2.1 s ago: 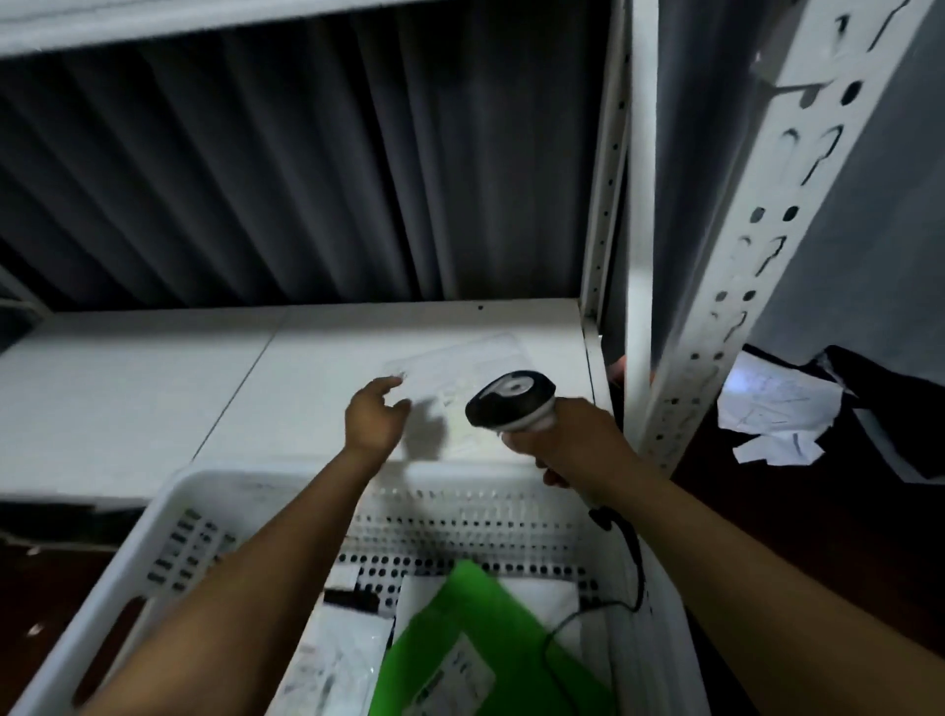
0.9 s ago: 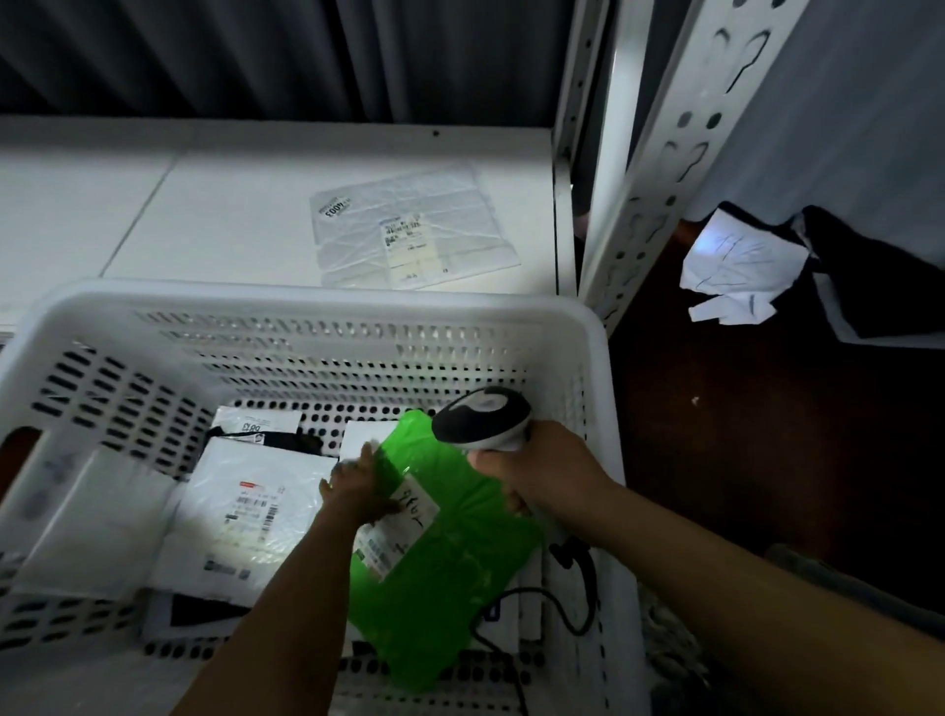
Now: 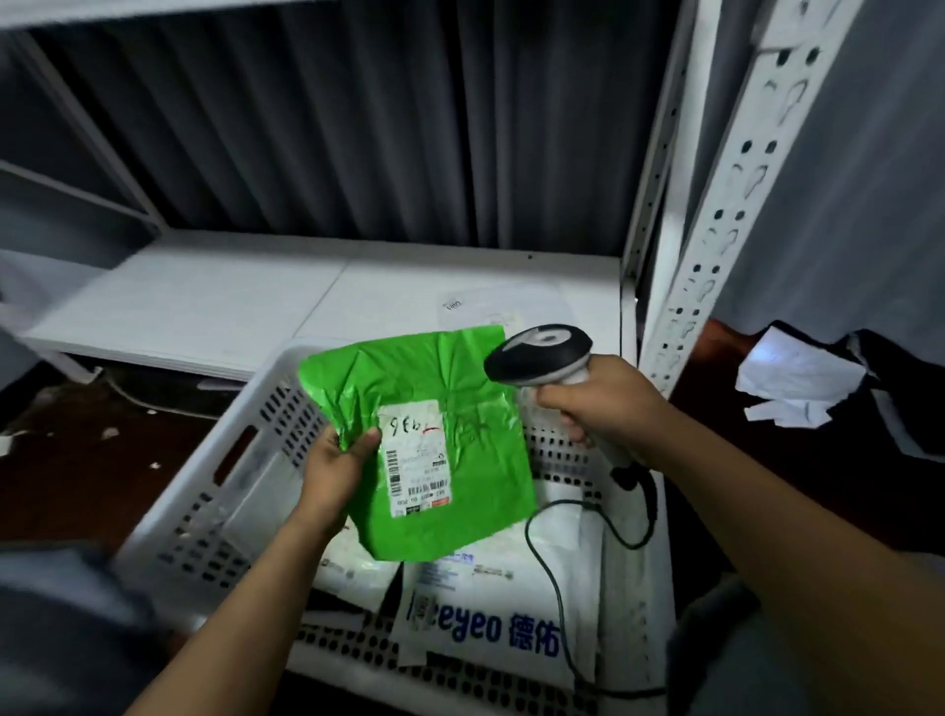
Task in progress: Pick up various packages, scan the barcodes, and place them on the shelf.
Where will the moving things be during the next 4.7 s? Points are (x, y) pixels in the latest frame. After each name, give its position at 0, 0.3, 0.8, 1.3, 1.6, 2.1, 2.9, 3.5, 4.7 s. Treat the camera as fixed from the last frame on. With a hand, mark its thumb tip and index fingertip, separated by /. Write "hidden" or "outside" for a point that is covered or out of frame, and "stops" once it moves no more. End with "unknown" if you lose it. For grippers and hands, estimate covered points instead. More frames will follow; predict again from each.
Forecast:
black and white barcode scanner: (542, 362) (526, 361) (497, 383) (489, 359) (487, 350) (580, 281) (547, 325) (462, 450) (413, 437)
green plastic mailer: (428, 440) (392, 389) (409, 412) (396, 416) (411, 397) (459, 316) (511, 323) stops
small white plastic mailer with red-marked label: (354, 568) (354, 568) (354, 568) (354, 568) (354, 568) (354, 568) (354, 568) (367, 543) (354, 474)
left hand: (376, 434)/(375, 424) (351, 391)/(349, 375) (374, 367)/(379, 363) (363, 369)/(368, 365) (366, 352)/(371, 346) (417, 294)/(413, 281) (455, 300)/(450, 290) (345, 519)/(322, 512) (295, 461)/(298, 451)
right hand: (536, 397)/(548, 401) (523, 399)/(534, 405) (507, 414)/(523, 399) (497, 392)/(516, 383) (488, 384)/(502, 374) (560, 301)/(568, 312) (539, 345)/(544, 349) (455, 470)/(463, 479) (409, 459)/(415, 455)

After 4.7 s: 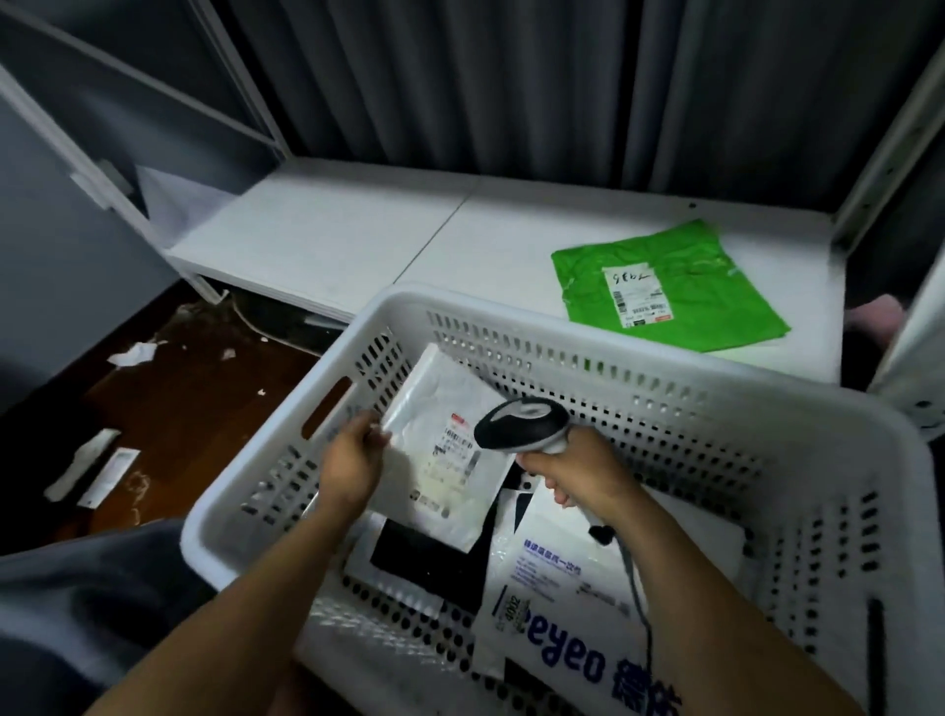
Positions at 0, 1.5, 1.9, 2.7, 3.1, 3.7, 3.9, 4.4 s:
black and white barcode scanner: (526, 430) (684, 258) (631, 252) (487, 379) (488, 421) (513, 388) (546, 385) (555, 400)
small white plastic mailer with red-marked label: (446, 447) (467, 275) (496, 264) (502, 276) stops
small translucent pouch labeled 4005: (360, 478) (360, 478) (360, 478) (360, 478) (375, 491) (434, 439) (415, 444) (436, 423)
left hand: (384, 429)/(389, 417) (397, 272)/(383, 259) (482, 259)/(467, 252) (348, 415)/(347, 399) (364, 495)/(353, 477) (382, 433)/(383, 454) (395, 430)/(394, 440) (389, 394)/(393, 386)
right hand: (518, 457)/(527, 454) (647, 284)/(659, 305) (608, 272)/(622, 284) (472, 404)/(484, 415) (472, 440)/(482, 448) (501, 417)/(514, 432) (533, 416)/(547, 422) (550, 432)/(559, 424)

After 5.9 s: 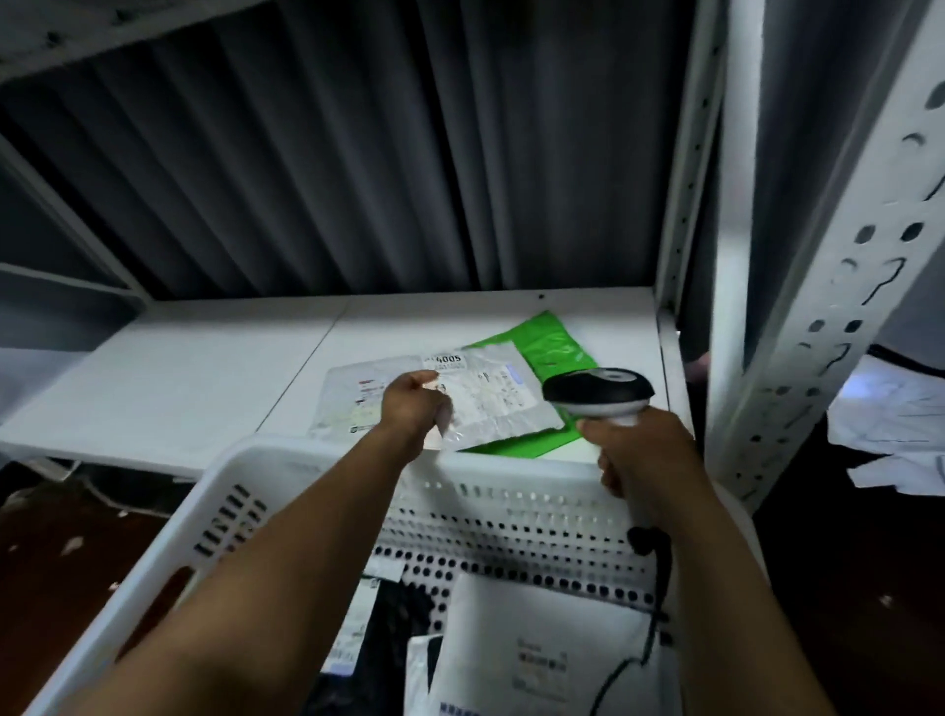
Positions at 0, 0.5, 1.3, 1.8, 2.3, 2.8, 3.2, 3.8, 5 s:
black and white barcode scanner: (601, 396) (570, 418) (563, 590) (554, 587) (577, 520) (466, 554) (504, 497) (551, 423) (557, 381)
small translucent pouch labeled 4005: (487, 396) (507, 406) (486, 428) (486, 428) (486, 428) (486, 428) (486, 428) (486, 428) hidden
white mailer with blue Deeyeo lettering: (539, 650) (539, 650) outside outside outside hidden hidden hidden (479, 366)
left hand: (434, 410)/(434, 382) (454, 403)/(451, 379) outside/(466, 697) outside/(465, 705) (216, 684)/(229, 641) outside (7, 636)/(15, 578) (89, 545)/(89, 502) (452, 392)/(448, 367)
right hand: (576, 421)/(594, 438) (554, 443)/(570, 453) (567, 621)/(588, 642) (548, 625)/(572, 639) (558, 581)/(582, 620) (423, 617)/(446, 675) (454, 567)/(475, 615) (507, 477)/(527, 514) (539, 413)/(555, 428)

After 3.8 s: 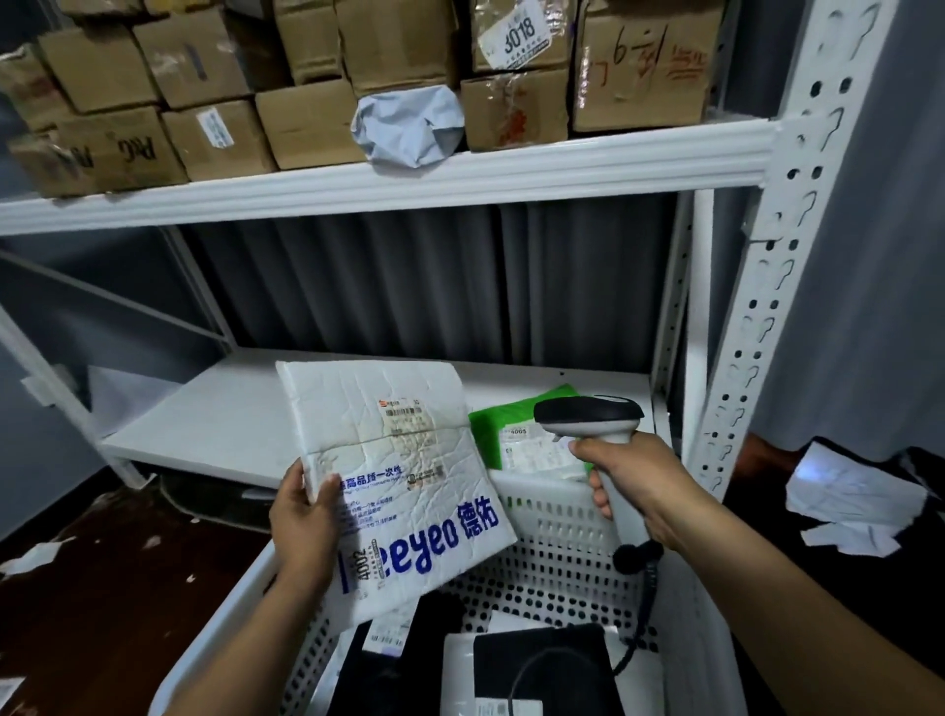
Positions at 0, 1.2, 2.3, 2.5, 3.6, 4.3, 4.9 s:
black and white barcode scanner: (592, 421) (585, 419) (554, 541) (572, 556) (521, 498) (524, 468) (571, 426)
white mailer with blue Deeyeo lettering: (396, 480) (546, 420) (558, 442) stops
flat black mailer with white label: (543, 672) (543, 672) (569, 707) (571, 707) (437, 587) (421, 537) (454, 492)
left hand: (337, 474)/(327, 455) (503, 431)/(499, 414) (510, 701)/(483, 672) outside/(520, 710) (400, 589)/(422, 541) (378, 543)/(405, 491) (414, 480)/(432, 432)
right hand: (570, 445)/(579, 460) (573, 437)/(583, 446) (548, 567)/(564, 578) (565, 577)/(580, 594) (522, 530)/(533, 526) (522, 496)/(534, 504) (563, 452)/(574, 466)

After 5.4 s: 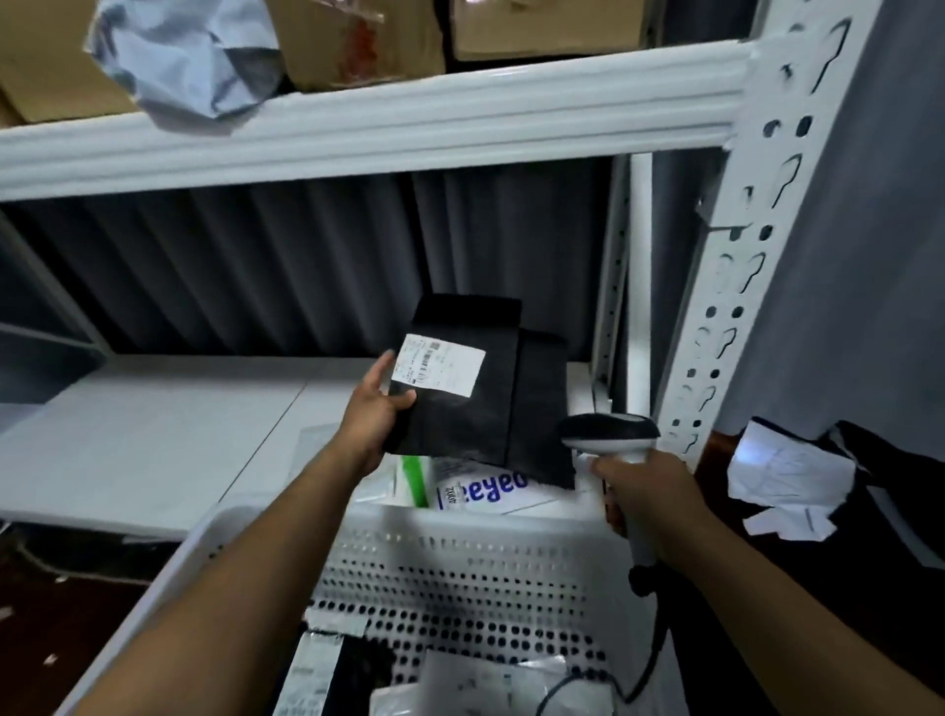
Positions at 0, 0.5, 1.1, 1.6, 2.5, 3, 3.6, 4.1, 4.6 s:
black and white barcode scanner: (611, 438) (570, 468) (529, 575) (526, 689) (417, 604) (387, 595) (398, 571) (504, 442) (545, 424)
flat black mailer with white label: (475, 391) (484, 412) (467, 485) stops
white padded envelope labeled 4009: (487, 687) (487, 687) (487, 687) outside (321, 661) (236, 613) (236, 601) (324, 473) (493, 431)
left hand: (411, 400)/(398, 354) (441, 434)/(440, 413) (435, 587)/(439, 558) outside/(406, 715) (209, 703)/(213, 663) (110, 681)/(107, 645) (123, 662)/(111, 635) (258, 495)/(249, 469) (445, 419)/(434, 402)
right hand: (587, 463)/(604, 482) (557, 495)/(567, 506) (519, 603)/(533, 617) (519, 713)/outside (412, 656)/(430, 665) (378, 642)/(393, 669) (386, 618)/(396, 650) (491, 474)/(503, 489) (536, 447)/(546, 461)

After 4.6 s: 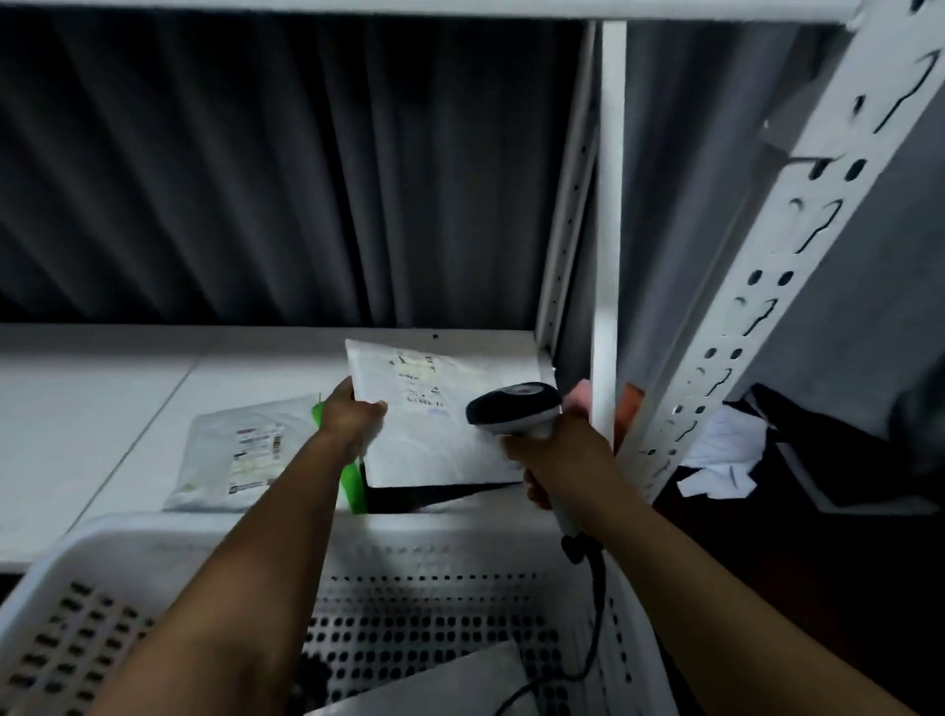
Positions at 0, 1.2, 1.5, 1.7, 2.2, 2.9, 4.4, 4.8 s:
black and white barcode scanner: (517, 410) outside (448, 696) (441, 685) outside outside (495, 432) (324, 527)
white padded envelope labeled 4009: (443, 413) (453, 441) (453, 441) (453, 441) (453, 441) (453, 441) hidden hidden
shiny silver bubble mailer: (443, 688) outside outside outside outside outside (448, 426) (451, 430)
left hand: (385, 402)/(369, 381) outside outside outside outside outside (377, 412)/(364, 394) (188, 525)/(203, 499)
right hand: (506, 439)/(520, 455) outside outside outside outside outside (476, 447)/(493, 473) (311, 563)/(334, 589)

